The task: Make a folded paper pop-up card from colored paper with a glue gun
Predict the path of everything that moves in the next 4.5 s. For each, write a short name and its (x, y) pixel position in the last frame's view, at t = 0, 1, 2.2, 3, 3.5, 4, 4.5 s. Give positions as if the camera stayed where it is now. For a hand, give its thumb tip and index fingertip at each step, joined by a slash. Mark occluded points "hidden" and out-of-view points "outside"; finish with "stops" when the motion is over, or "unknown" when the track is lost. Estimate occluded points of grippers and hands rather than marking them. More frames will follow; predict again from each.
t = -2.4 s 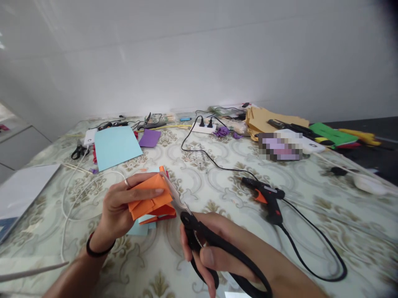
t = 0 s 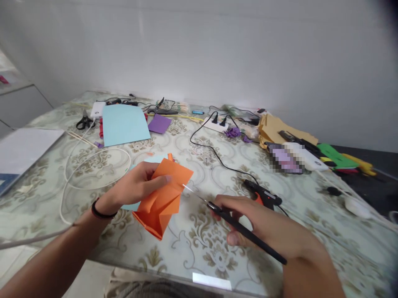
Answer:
large black-handled scissors: (225, 215) (214, 222) (213, 219) (214, 216) (212, 215) (216, 210) (216, 210)
folded orange paper sheet: (163, 197) (169, 206) (172, 206) (172, 205) (173, 211) (179, 198) (179, 200)
left hand: (174, 178)/(171, 189) (181, 175)/(162, 195) (177, 177)/(172, 186) (178, 173)/(175, 183) (180, 176)/(176, 187) (176, 179)/(182, 169) (178, 187)/(183, 167)
right hand: (218, 239)/(215, 221) (210, 250)/(208, 232) (210, 246)/(216, 232) (208, 241)/(214, 226) (206, 242)/(209, 225) (209, 235)/(215, 224) (209, 238)/(214, 222)

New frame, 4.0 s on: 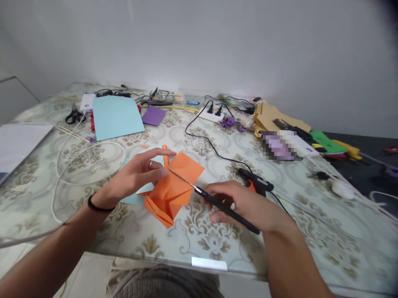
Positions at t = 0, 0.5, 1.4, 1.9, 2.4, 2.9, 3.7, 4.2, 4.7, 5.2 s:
large black-handled scissors: (210, 198) (209, 198) (209, 190) (205, 174) (199, 178) (215, 164) (202, 179) (214, 167) (196, 194) (204, 186)
folded orange paper sheet: (173, 188) (173, 190) (166, 196) (178, 182) (185, 202) (171, 163) (183, 207) (170, 173) (157, 163) (153, 153)
left hand: (170, 169)/(176, 159) (172, 178)/(177, 158) (172, 174)/(172, 149) (172, 166)/(167, 148) (186, 192)/(187, 181) (166, 159)/(159, 159) (180, 200)/(187, 193) (169, 167)/(169, 150) (159, 147)/(147, 151) (148, 148)/(134, 149)
right hand: (202, 222)/(209, 211) (203, 224)/(208, 209) (199, 207)/(205, 200) (190, 188)/(195, 183) (184, 196)/(189, 185) (195, 175)/(202, 170) (191, 195)/(196, 187) (218, 182)/(199, 180) (215, 216)/(191, 220) (221, 206)/(188, 200)

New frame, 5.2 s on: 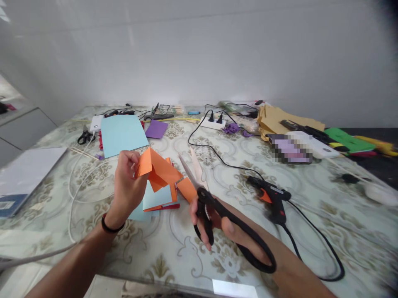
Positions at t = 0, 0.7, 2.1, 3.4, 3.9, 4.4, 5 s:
large black-handled scissors: (206, 201) (194, 213) (199, 217) (201, 216) (202, 217) (205, 215) (202, 220)
folded orange paper sheet: (155, 169) (159, 176) (162, 189) (167, 194) (166, 197) (166, 204) (160, 196)
left hand: (151, 164)/(137, 166) (153, 176)/(155, 170) (167, 184)/(157, 177) (170, 181)/(170, 183) (164, 181)/(163, 192) (164, 180)/(156, 195) (155, 172)/(152, 184)
right hand: (224, 224)/(193, 216) (206, 241)/(189, 239) (225, 251)/(196, 244) (210, 241)/(197, 234) (207, 251)/(196, 234) (219, 239)/(202, 237) (216, 256)/(196, 240)

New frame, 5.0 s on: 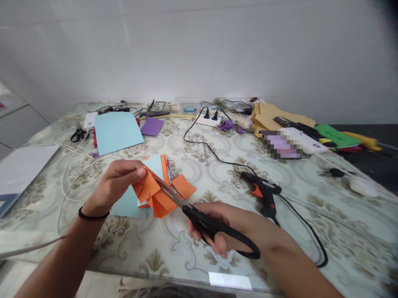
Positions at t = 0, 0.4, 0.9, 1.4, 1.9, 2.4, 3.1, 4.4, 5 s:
large black-handled scissors: (195, 215) (198, 199) (205, 194) (208, 197) (213, 204) (210, 209) (209, 224) (206, 228) (206, 227)
folded orange paper sheet: (154, 192) (151, 157) (168, 167) (158, 174) (160, 180) (161, 193) (162, 219) (160, 223) (155, 214)
left hand: (148, 169)/(146, 181) (140, 151)/(136, 139) (157, 174)/(159, 159) (147, 160)/(152, 164) (153, 165)/(158, 168) unknown
right hand: (207, 248)/(189, 234) (188, 226)/(188, 201) (197, 218)/(194, 193) (201, 228)/(195, 197) (223, 240)/(202, 217) (240, 243)/(203, 226) (259, 260)/(210, 251) (226, 269)/(214, 253) (226, 285)/(206, 245)

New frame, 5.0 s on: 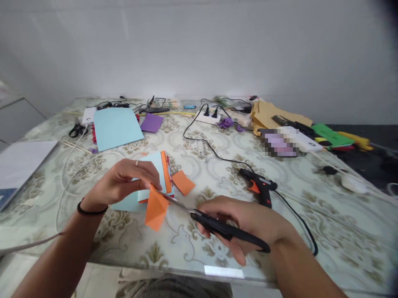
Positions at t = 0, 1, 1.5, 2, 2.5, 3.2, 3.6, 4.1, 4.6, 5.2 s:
large black-handled scissors: (205, 219) (187, 178) (199, 177) (191, 179) (197, 175) (196, 180) (200, 177) (194, 178) (193, 179) (197, 177)
folded orange paper sheet: (157, 207) (182, 203) (170, 205) (168, 210) (172, 206) (173, 215) (176, 221) (171, 210) (168, 209) (170, 206)
left hand: (153, 185)/(162, 190) (174, 193)/(184, 177) (171, 197)/(182, 173) (184, 194)/(183, 193) (181, 182)/(177, 201) (181, 189)/(172, 206) (187, 208)/(175, 215) unknown
right hand: (224, 272)/(204, 237) (190, 189)/(183, 176) (198, 191)/(190, 180) (190, 191)/(183, 178) (194, 187)/(190, 177) (191, 191)/(188, 182) (192, 190)/(190, 181) (189, 191)/(186, 180) (185, 193)/(185, 184) (182, 193)/(188, 184)

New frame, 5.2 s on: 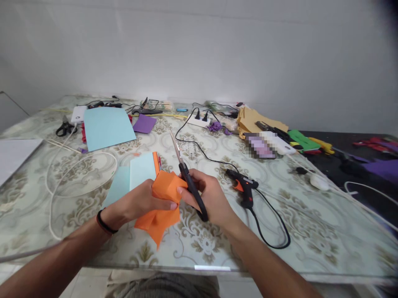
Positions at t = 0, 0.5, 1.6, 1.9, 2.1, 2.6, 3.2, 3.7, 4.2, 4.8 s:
large black-handled scissors: (187, 177) (194, 171) (194, 185) (196, 195) (196, 198) (194, 200) (192, 199) (190, 199) stops
folded orange paper sheet: (162, 205) (161, 201) (148, 168) (154, 180) (154, 185) (156, 187) stops
left hand: (179, 206)/(176, 202) (169, 184)/(162, 201) (149, 155)/(130, 169) (155, 164)/(139, 180) (157, 170)/(140, 186) (160, 172)/(150, 187) (161, 175)/(146, 189) stops
right hand: (173, 192)/(179, 184) (179, 184)/(187, 182) (184, 196)/(187, 187) (188, 210)/(190, 200) (190, 215)/(192, 208) (188, 218)/(190, 212) (187, 215)/(191, 211) (187, 216)/(189, 211) (184, 218)/(188, 211) (183, 218)/(190, 211)

